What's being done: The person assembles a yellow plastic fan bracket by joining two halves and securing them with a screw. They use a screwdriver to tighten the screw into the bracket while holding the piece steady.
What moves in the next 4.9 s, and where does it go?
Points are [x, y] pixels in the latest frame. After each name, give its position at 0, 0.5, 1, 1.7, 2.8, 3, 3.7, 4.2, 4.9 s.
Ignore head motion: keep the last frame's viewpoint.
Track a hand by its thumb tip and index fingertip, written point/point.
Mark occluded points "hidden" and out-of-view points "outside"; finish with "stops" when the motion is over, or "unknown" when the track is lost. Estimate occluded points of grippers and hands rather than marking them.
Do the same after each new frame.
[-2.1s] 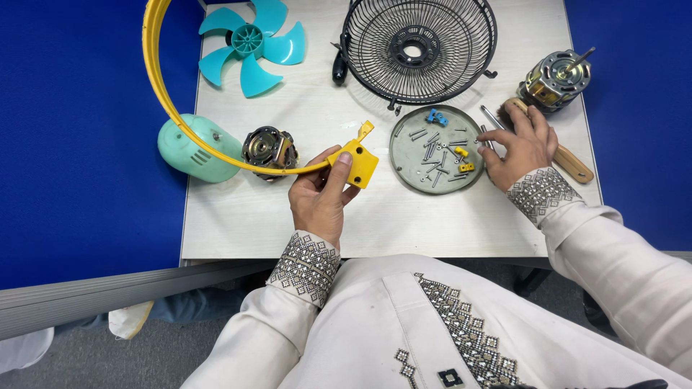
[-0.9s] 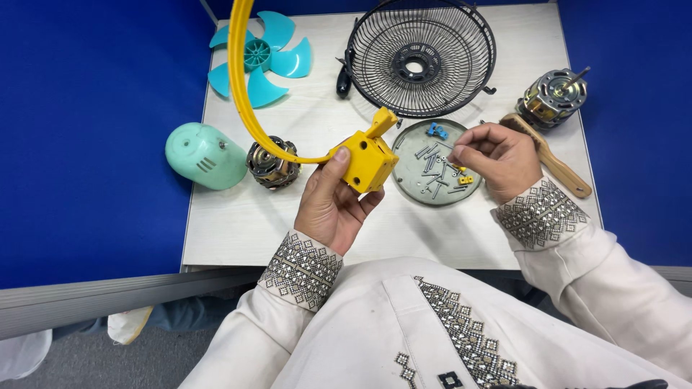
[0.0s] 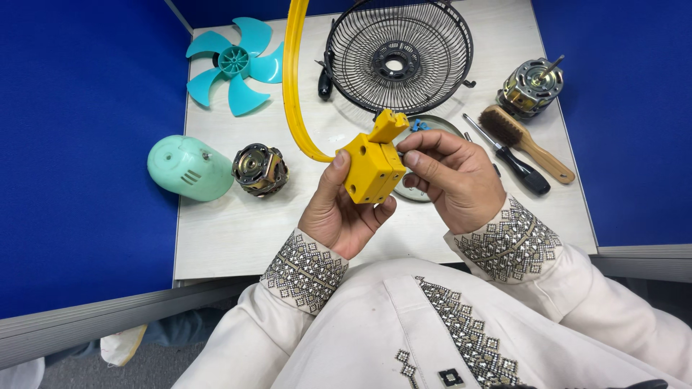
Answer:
yellow plastic bracket with curved arm: [370, 168] [389, 165] [379, 160] [367, 162] [335, 140] [330, 144] [334, 145] [330, 137] [286, 101]
long silver screw: [401, 155] [406, 152] [412, 149] [405, 152] [360, 131] [347, 129] [356, 130] [443, 126] [413, 155]
left hand: [336, 153]/[369, 146] [359, 152]/[387, 145] [342, 147]/[376, 140] [341, 157]/[389, 160] [346, 151]/[329, 130] [335, 149]/[328, 133] [340, 149]/[333, 136] [326, 138]/[325, 127] [261, 110]/[276, 93]
right hand: [414, 156]/[405, 145] [423, 149]/[412, 143] [424, 152]/[417, 145] [425, 155]/[390, 94] [375, 132]/[351, 87] [357, 134]/[360, 108] [371, 136]/[374, 123] [457, 113]/[445, 102] [411, 121]/[372, 135]

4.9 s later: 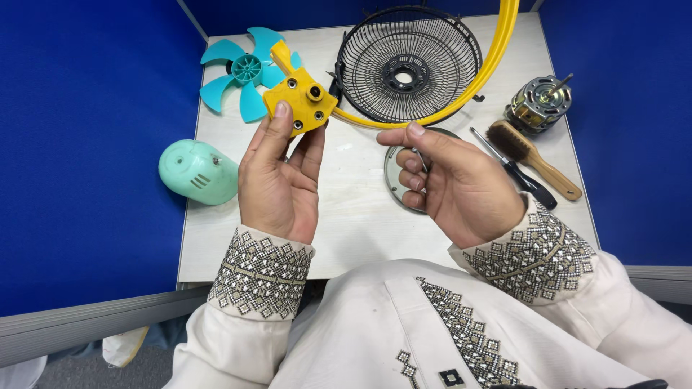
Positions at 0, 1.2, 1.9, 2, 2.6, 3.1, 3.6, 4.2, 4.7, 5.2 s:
yellow plastic bracket with curved arm: [299, 103] [389, 143] [370, 142] [366, 143] [372, 143] [372, 141] [374, 141] [376, 142] [371, 145] [369, 146]
long silver screw: [421, 160] hidden hidden hidden [417, 136] [402, 142] [396, 145] [397, 145] [394, 146] [392, 148]
left hand: [276, 110]/[291, 95] [379, 190]/[395, 138] [366, 146]/[366, 145] [363, 145]/[362, 146] [369, 147]/[366, 139] [374, 147]/[368, 136] [378, 147]/[368, 137] [378, 147]/[369, 139] [376, 149]/[365, 141] [373, 148]/[362, 143]
right hand: [420, 126]/[382, 139] [416, 138]/[412, 158] [450, 166]/[427, 157] [450, 181]/[433, 170] [429, 139]/[436, 121] [410, 150]/[418, 136] [406, 159]/[402, 142] [408, 168]/[404, 142] [399, 177]/[399, 149] [404, 166]/[406, 138]

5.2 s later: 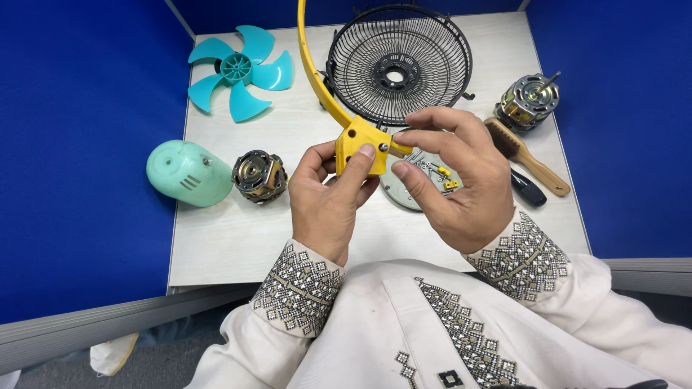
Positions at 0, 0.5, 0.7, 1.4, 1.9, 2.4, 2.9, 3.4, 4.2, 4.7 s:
yellow plastic bracket with curved arm: [361, 147] [365, 147] [362, 145] [366, 144] [365, 141] [342, 132] [341, 142] [361, 138] stops
long silver screw: [384, 148] [384, 147] [385, 146] hidden hidden [362, 132] [360, 144] [379, 140] [384, 135] [383, 136]
black-handled screwdriver: [519, 184] [519, 184] [519, 184] [519, 184] [519, 184] [519, 184] [519, 184] [518, 149] [621, 87] [623, 94]
small metal rotor with shaft: hidden hidden hidden hidden hidden [476, 178] [487, 177] [490, 164] stops
left hand: [365, 149]/[354, 144] [371, 153]/[358, 145] [368, 150]/[356, 142] [371, 149]/[359, 143] [367, 146]/[358, 141] [343, 136]/[334, 130] [346, 147]/[333, 139] [364, 142]/[352, 135] [371, 138]/[357, 130] [371, 138]/[354, 132]
right hand: [396, 167]/[398, 139] [389, 154]/[400, 150] [394, 155]/[398, 140] [390, 150]/[400, 142] [386, 149]/[392, 138] [476, 193]/[495, 174] [485, 204]/[509, 178] [510, 185]/[531, 170] [590, 140]/[604, 134] [638, 122]/[641, 108]

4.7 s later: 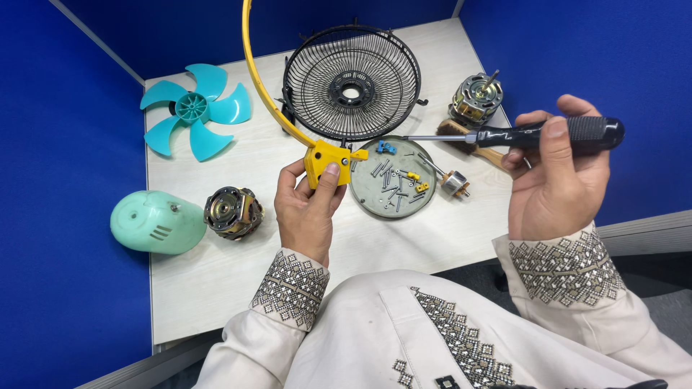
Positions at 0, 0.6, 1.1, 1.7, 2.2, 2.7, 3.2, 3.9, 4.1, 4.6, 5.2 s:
yellow plastic bracket with curved arm: [327, 163] [303, 164] [295, 157] [292, 157] [287, 158] [274, 161] [274, 164] [277, 165] [278, 167] [279, 173] [283, 175]
long silver screw: [345, 161] [322, 162] [317, 153] [313, 154] [309, 153] [297, 156] [297, 161] [300, 163] [301, 166] [302, 171] [306, 173]
black-handled screwdriver: [517, 137] hidden hidden hidden [394, 223] hidden [370, 232] [369, 227] [367, 227] [370, 223] [375, 224]
left hand: [334, 166]/[316, 161] [314, 168]/[291, 161] [307, 162]/[283, 153] [305, 163]/[278, 152] [301, 161]/[273, 152] [290, 164]/[259, 154] [293, 171]/[260, 157] [297, 172]/[264, 156] [297, 173]/[264, 157] [298, 179]/[267, 163] [300, 181]/[271, 166]
right hand: [561, 120]/[561, 107] [465, 165]/[482, 144] [485, 177]/[496, 160] [466, 191]/[476, 166] [447, 211]/[460, 184] [434, 196]/[439, 181] [424, 204]/[418, 203] [421, 212]/[415, 211] [416, 223]/[415, 208] [416, 231]/[413, 217] [416, 216]/[413, 213]

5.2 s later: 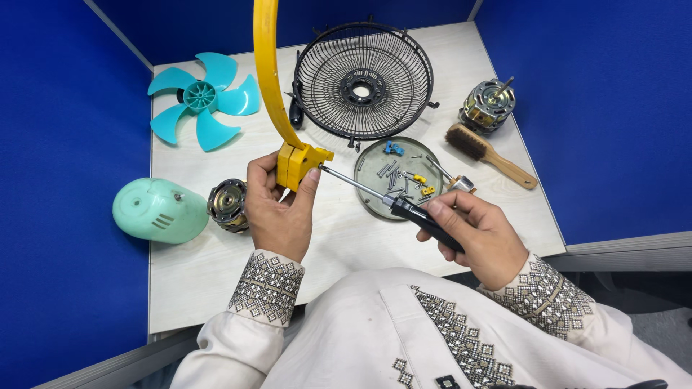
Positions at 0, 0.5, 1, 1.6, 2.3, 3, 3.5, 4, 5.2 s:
yellow plastic bracket with curved arm: [298, 165] [295, 163] [297, 162] [291, 160] [288, 151] [289, 158] [292, 149] [287, 145] [288, 144]
long silver screw: [321, 165] [317, 163] [320, 162] [313, 160] [311, 152] [311, 159] [315, 150] hidden hidden
black-handled screwdriver: [411, 213] [408, 211] [411, 209] [410, 198] [397, 213] [400, 207] [408, 202] [405, 198] [402, 198]
left hand: [315, 173]/[287, 156] [312, 171]/[284, 156] [315, 168]/[286, 153] [309, 167]/[280, 152] [305, 158]/[276, 143] [306, 163]/[278, 150] [308, 158]/[279, 143] [307, 152]/[277, 137] [307, 151]/[276, 135]
right hand: [428, 215]/[425, 212] [422, 233]/[432, 206] [427, 237]/[439, 212] [432, 223]/[438, 197] [418, 227]/[416, 212] [424, 230]/[423, 203] [438, 206]/[425, 201] [439, 191]/[424, 200] [429, 216]/[424, 198]

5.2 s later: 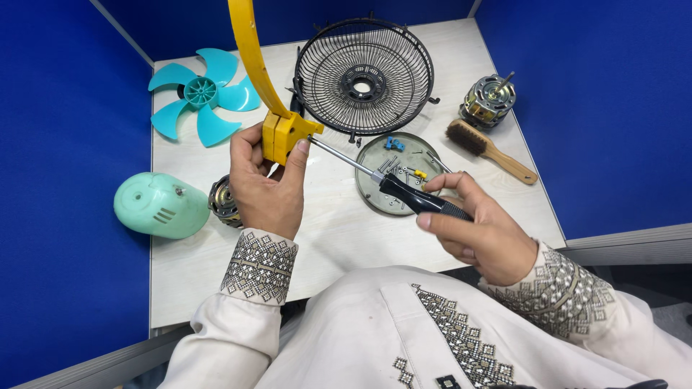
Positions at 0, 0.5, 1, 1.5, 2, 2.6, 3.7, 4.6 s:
yellow plastic bracket with curved arm: [287, 136] [294, 138] [295, 137] [298, 142] [299, 143] [304, 152] [303, 150] [307, 146]
black-handled screwdriver: [402, 191] [408, 195] [407, 194] [409, 193] [416, 181] [422, 186] [422, 184] [429, 170]
left hand: [306, 144]/[275, 128] [312, 146]/[281, 129] [312, 144]/[282, 127] [314, 148]/[285, 133] [315, 150]/[286, 134] [322, 158]/[291, 142] [320, 157]/[289, 140] [323, 151]/[288, 135]
right hand: [429, 210]/[424, 192] [442, 203]/[430, 202] [443, 193]/[426, 201] [443, 190]/[431, 202] [439, 198]/[437, 187] [450, 182]/[442, 181] [451, 173]/[442, 191] [458, 185]/[469, 167]

